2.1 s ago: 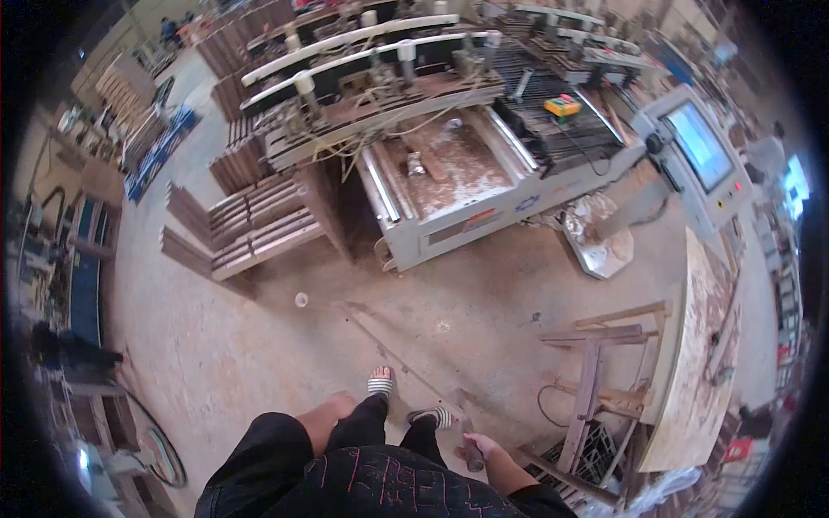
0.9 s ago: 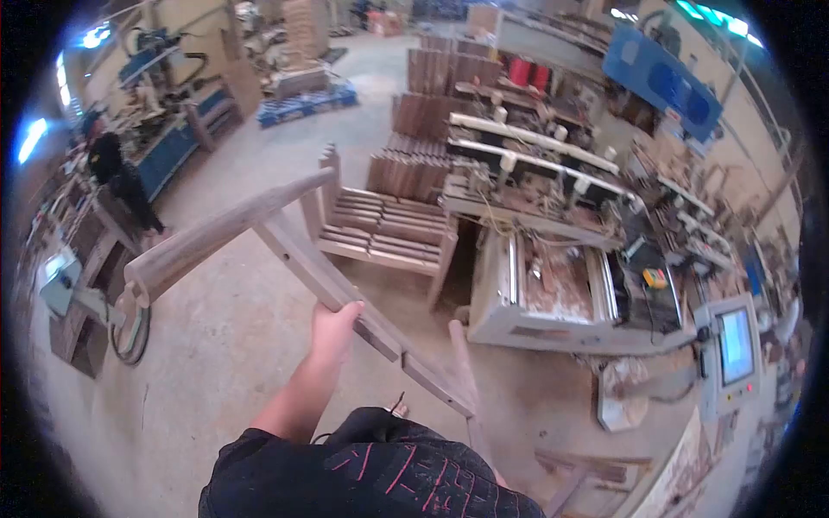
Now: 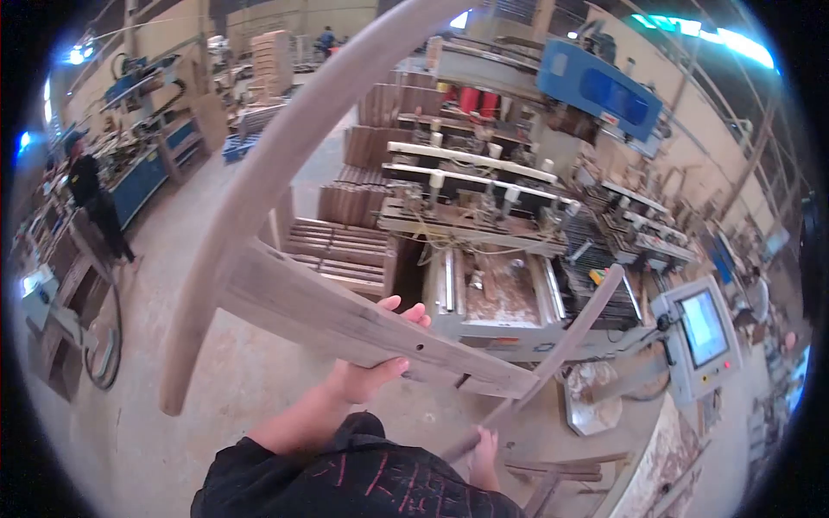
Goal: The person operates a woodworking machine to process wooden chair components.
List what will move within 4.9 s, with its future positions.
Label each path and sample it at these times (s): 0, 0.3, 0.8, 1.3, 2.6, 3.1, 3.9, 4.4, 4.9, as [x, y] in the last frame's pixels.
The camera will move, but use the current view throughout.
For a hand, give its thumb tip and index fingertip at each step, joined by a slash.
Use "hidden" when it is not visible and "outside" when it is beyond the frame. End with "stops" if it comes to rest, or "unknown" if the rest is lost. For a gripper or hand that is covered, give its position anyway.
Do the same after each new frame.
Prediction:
H-shaped wooden chair side frame: [404, 352] [446, 251] [507, 240] [498, 216] [497, 168] [495, 161] [494, 172] [494, 172] [489, 182]
left hand: [405, 364]/[396, 296] [457, 244]/[464, 197] [510, 218]/[511, 211] [481, 235]/[479, 238] [445, 215]/[440, 217] [446, 193]/[440, 195] [488, 167]/[479, 176] [496, 166]/[480, 169] [496, 167]/[479, 170]
right hand: [481, 429]/[485, 423] [510, 385]/[497, 374] [505, 366]/[475, 374] [520, 290]/[502, 294] [511, 232]/[500, 234] [536, 222]/[528, 226] [546, 230]/[543, 233] [546, 228]/[539, 244] [575, 210]/[582, 200]

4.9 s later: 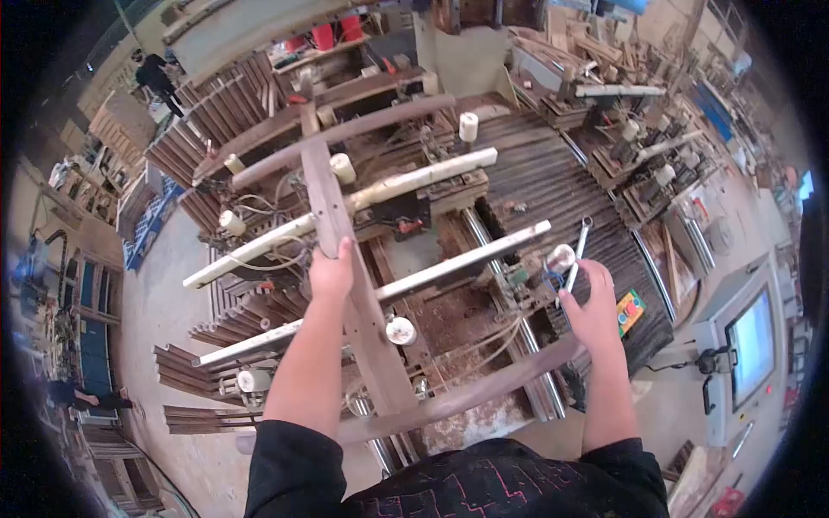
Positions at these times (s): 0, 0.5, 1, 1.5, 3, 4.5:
H-shaped wooden chair side frame: [352, 278] [353, 283] [353, 282] [353, 282] [327, 293] [323, 290]
left hand: [348, 239]/[323, 250] [347, 238]/[327, 248] [348, 239]/[330, 248] [346, 239]/[326, 248] [388, 440]/[353, 415] [386, 441]/[353, 420]
right hand: [567, 296]/[582, 262] [559, 306]/[572, 271] [565, 298]/[575, 271] [464, 390]/[463, 367] [441, 430]/[446, 388] [442, 430]/[445, 390]

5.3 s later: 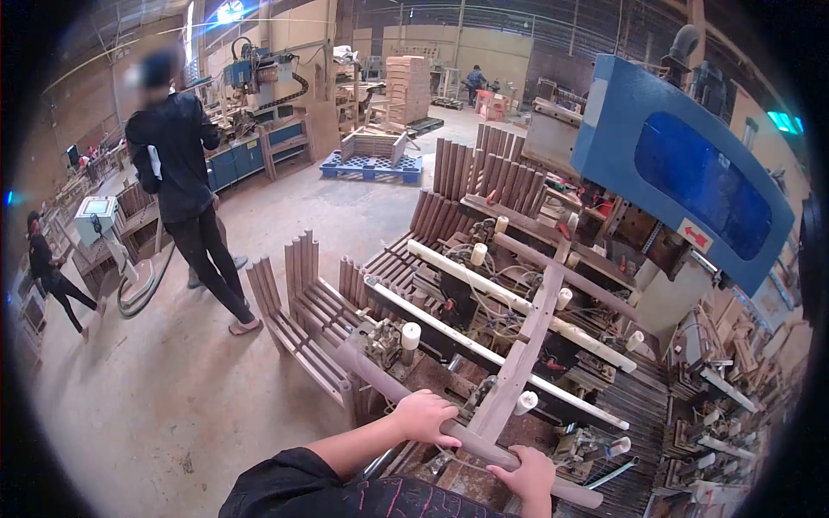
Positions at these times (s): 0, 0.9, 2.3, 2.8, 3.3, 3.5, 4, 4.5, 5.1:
H-shaped wooden chair side frame: [528, 342] [532, 338] [528, 349] [515, 344] [505, 338] [506, 335] [505, 341] stops
left hand: [457, 444]/[449, 417] [458, 445]/[450, 418] [424, 430]/[429, 404] [394, 405]/[396, 385] stops
right hand: [488, 470]/[513, 453] [487, 471]/[512, 454] [517, 449]/[523, 454] [529, 451]/[532, 453] [537, 454]/[539, 455] stops

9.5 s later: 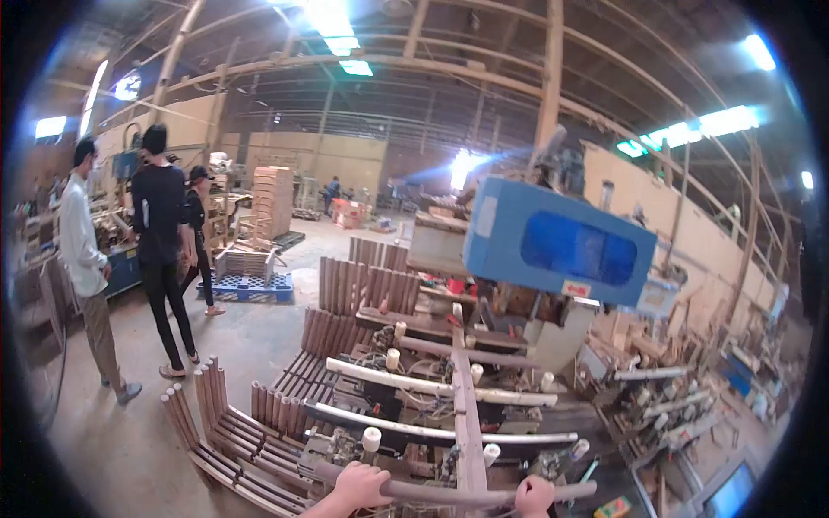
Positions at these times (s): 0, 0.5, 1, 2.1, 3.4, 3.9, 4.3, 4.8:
H-shaped wooden chair side frame: [466, 414] [472, 411] [464, 412] [477, 413] [477, 470] [548, 444] [548, 505] [534, 467]
left hand: [391, 501]/[381, 484] [391, 497]/[383, 483] [389, 498]/[383, 479] [382, 512]/[382, 498] outside [338, 460]/[339, 456] [286, 431]/[306, 406] outside
right hand: [524, 484]/[524, 488] [524, 483]/[525, 487] [527, 481]/[526, 483] [502, 504]/[501, 506] [474, 497]/[469, 502] [570, 484]/[587, 486] [567, 498]/[611, 481] [516, 472]/[535, 438]

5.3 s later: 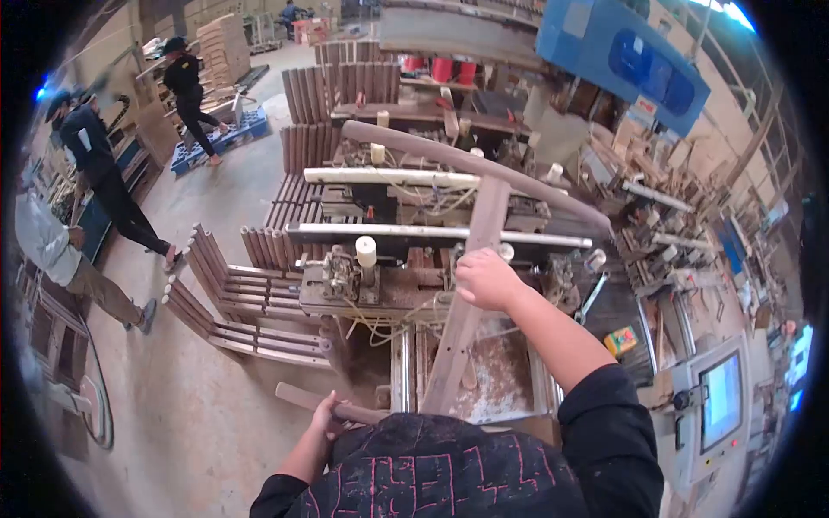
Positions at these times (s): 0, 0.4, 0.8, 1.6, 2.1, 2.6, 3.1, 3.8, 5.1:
H-shaped wooden chair side frame: [469, 295] [475, 288] [475, 293] [485, 288] [484, 279] [477, 234] [470, 205] [470, 208] [472, 231]
left hand: [332, 392]/[347, 403] [338, 387]/[353, 398] [338, 394]/[347, 399] [330, 409]/[334, 415] [313, 404]/[318, 415] [298, 338]/[303, 351] [305, 291]/[309, 298] [472, 204]/[453, 188] [474, 200]/[457, 184]
right hand: [458, 295]/[463, 278] [490, 425]/[496, 415] [510, 440]/[524, 436] [582, 407]/[576, 407] [596, 388]/[589, 387] [593, 340]/[587, 333] [573, 298]/[575, 293] [577, 307]/[579, 308] [575, 288]/[597, 275]

